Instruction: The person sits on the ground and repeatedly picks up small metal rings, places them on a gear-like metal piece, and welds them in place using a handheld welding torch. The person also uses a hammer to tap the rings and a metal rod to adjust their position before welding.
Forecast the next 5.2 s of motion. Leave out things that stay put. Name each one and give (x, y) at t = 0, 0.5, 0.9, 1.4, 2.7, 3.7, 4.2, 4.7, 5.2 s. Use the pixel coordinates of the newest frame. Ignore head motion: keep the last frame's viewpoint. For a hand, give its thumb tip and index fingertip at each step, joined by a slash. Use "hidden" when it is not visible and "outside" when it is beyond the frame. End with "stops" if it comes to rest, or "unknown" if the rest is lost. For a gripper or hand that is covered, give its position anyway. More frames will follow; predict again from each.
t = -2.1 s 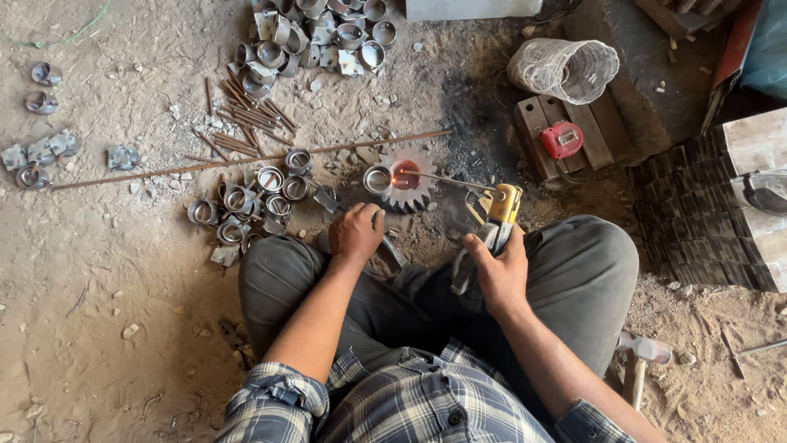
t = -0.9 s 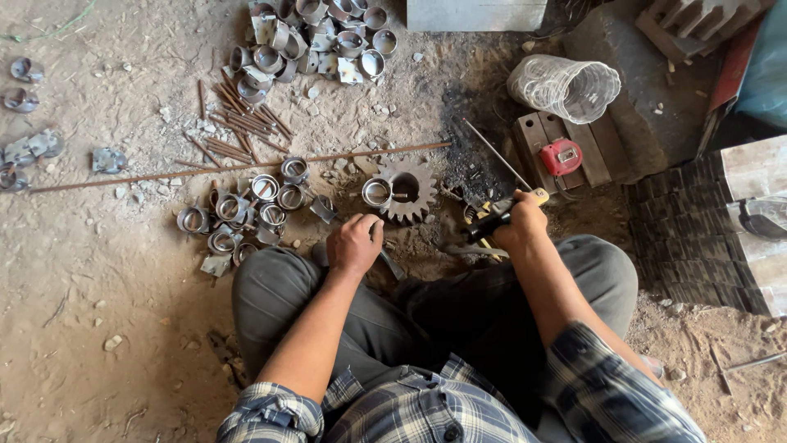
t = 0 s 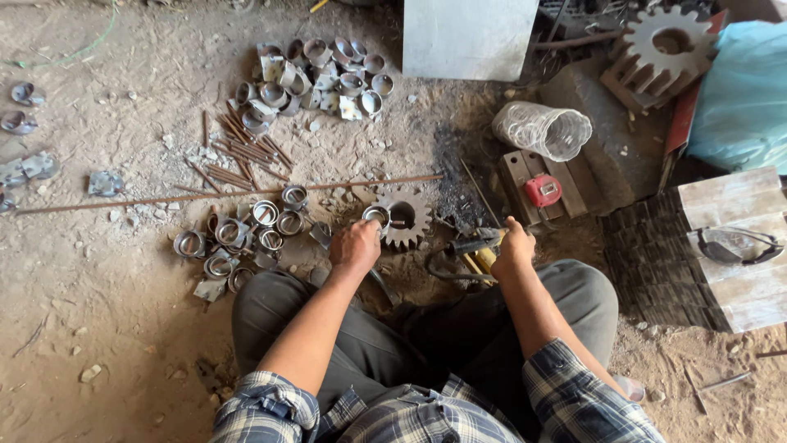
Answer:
metal ring bracket with welded pin: (375, 218) (401, 211) (418, 221) (426, 230) hidden hidden hidden hidden hidden
metal ring with square plate: hidden hidden hidden hidden hidden hidden hidden (283, 79) (299, 87)
left hand: (374, 229)/(374, 232) (388, 232)/(386, 227) (389, 248)/(399, 244) (403, 256)/(404, 258) (329, 284)/(325, 283) (333, 281)/(327, 277) (340, 220)/(326, 234) (309, 90)/(283, 69) (310, 89)/(285, 68)
right hand: (510, 219)/(521, 233) (503, 212)/(525, 214) (501, 211)/(522, 209) (500, 213)/(519, 210) (492, 218)/(519, 203) (355, 228)/(344, 186) (490, 212)/(481, 154) (482, 239)/(487, 219) (473, 214)/(477, 198)

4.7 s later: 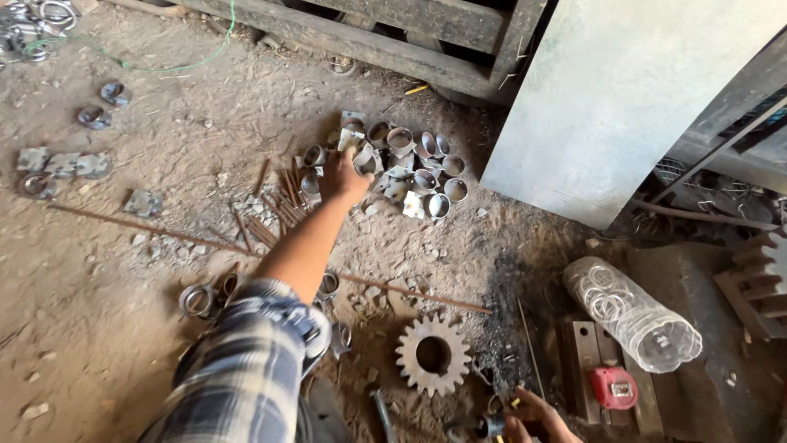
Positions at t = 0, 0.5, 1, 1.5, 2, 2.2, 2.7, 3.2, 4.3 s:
metal ring with square plate: (349, 158) (361, 165) (389, 375) outside (439, 395) (426, 395) (425, 390) (424, 394) (418, 356)
short rusty metal rod: hidden hidden hidden hidden hidden hidden hidden (374, 389) (505, 426)
left hand: (372, 176)/(352, 148) (372, 170)/(354, 142) (385, 363)/(398, 371) (402, 347)/(405, 357) (291, 214)/(273, 218) (289, 212)/(269, 223) (271, 221)/(256, 225) (378, 373)/(376, 375) (404, 377)/(416, 336)
right hand: (514, 412)/(524, 387) (517, 395)/(525, 373) (466, 438)/(494, 382) outside/(468, 414) (443, 425)/(449, 376) (436, 424)/(437, 366) (425, 423)/(442, 370) (423, 421)/(438, 388) (478, 438)/(473, 438)

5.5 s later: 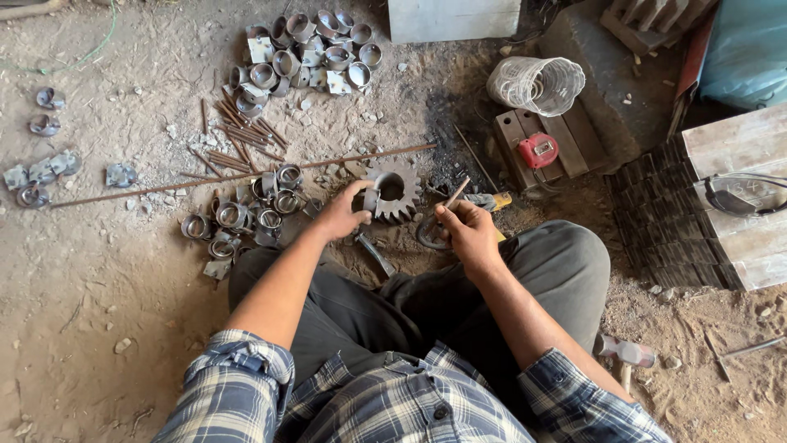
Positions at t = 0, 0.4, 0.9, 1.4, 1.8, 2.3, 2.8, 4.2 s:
metal ring with square plate: (365, 201) (367, 201) (343, 173) (359, 190) (354, 190) (353, 189) (353, 179) (372, 199)
left hand: (370, 216)/(372, 184) (379, 212)/(365, 185) (357, 181)/(334, 162) (361, 202)/(357, 170) (364, 198)/(354, 175) (350, 198)/(345, 178) (360, 182)/(350, 171) (364, 211)/(367, 203)

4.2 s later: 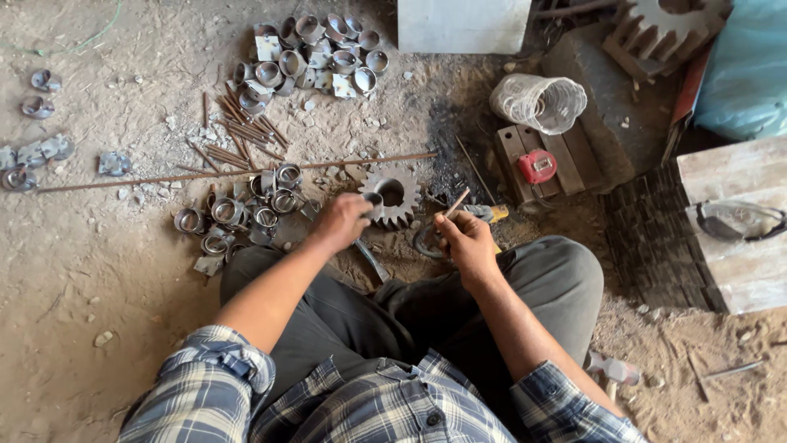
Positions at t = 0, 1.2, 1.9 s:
metal ring with square plate: (371, 206) (350, 181) (340, 178)
left hand: (363, 217)/(366, 210) (349, 194)/(359, 188) (335, 193)/(348, 192)

